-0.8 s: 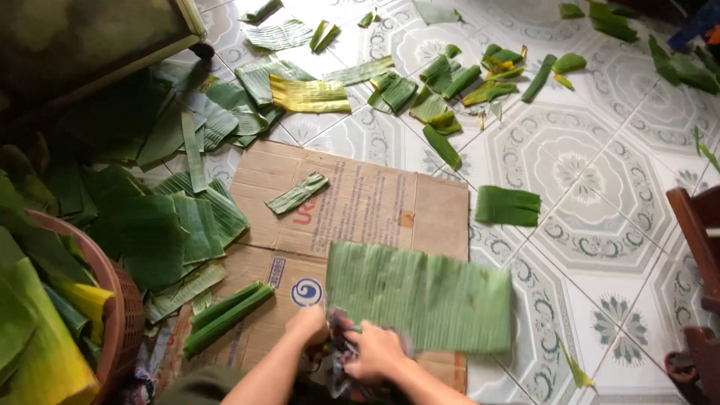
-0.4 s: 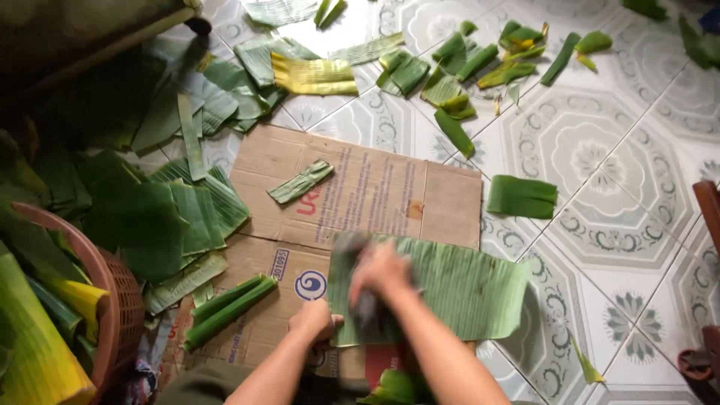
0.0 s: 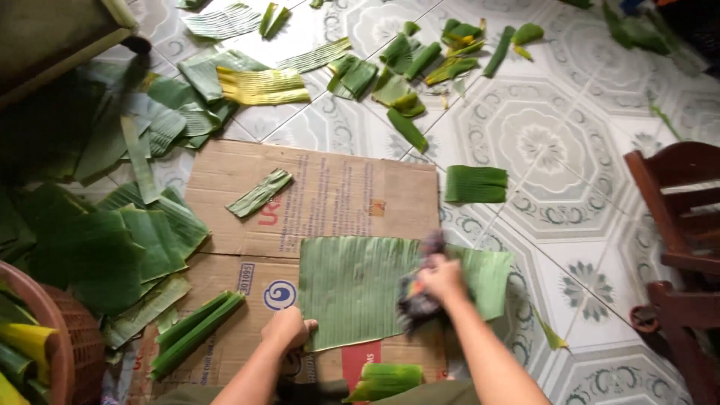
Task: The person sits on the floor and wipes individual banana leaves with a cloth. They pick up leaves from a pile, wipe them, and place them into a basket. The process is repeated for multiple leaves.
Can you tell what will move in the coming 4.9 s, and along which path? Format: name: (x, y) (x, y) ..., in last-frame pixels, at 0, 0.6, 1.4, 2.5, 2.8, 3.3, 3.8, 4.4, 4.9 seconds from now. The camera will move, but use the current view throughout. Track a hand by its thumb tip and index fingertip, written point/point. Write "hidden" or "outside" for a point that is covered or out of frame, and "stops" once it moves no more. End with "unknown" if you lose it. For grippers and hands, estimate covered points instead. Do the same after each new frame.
patterned wiping cloth: (421, 290) (446, 325) (364, 345) (514, 334) (495, 260) (387, 270) (361, 309) (477, 299) hidden
large rectangular banana leaf: (388, 288) (402, 319) (405, 308) (434, 298) (341, 294) (351, 294) (379, 278) (255, 291) outside
left hand: (318, 321)/(298, 326) (247, 322)/(242, 330) (324, 298)/(295, 294) (359, 335)/(375, 334) (297, 338)/(299, 342) (316, 350)/(313, 354) (314, 351)/(313, 357) (114, 367)/(109, 363) outside
right hand: (420, 279)/(423, 275) (437, 310)/(447, 288) (361, 351)/(357, 331) (523, 314)/(550, 316) (483, 280)/(491, 263) (357, 296)/(352, 281) (362, 331)/(347, 306) (469, 299)/(480, 284) (256, 377)/(234, 382)

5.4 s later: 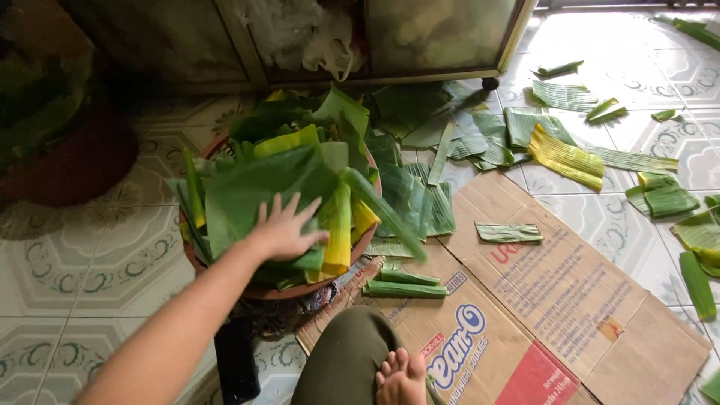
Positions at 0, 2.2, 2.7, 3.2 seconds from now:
large rectangular banana leaf: (268, 197) (241, 179) (241, 179) hidden
bunch of dark green banana leaves: (403, 200) (399, 215) (463, 239) (588, 329)
left hand: (329, 225)/(319, 191) (371, 208)/(371, 204) (455, 232)/(467, 229) (539, 276)/(531, 273)
right hand: (420, 354)/(400, 351) (389, 349)/(368, 338) (380, 355)/(366, 347) outside

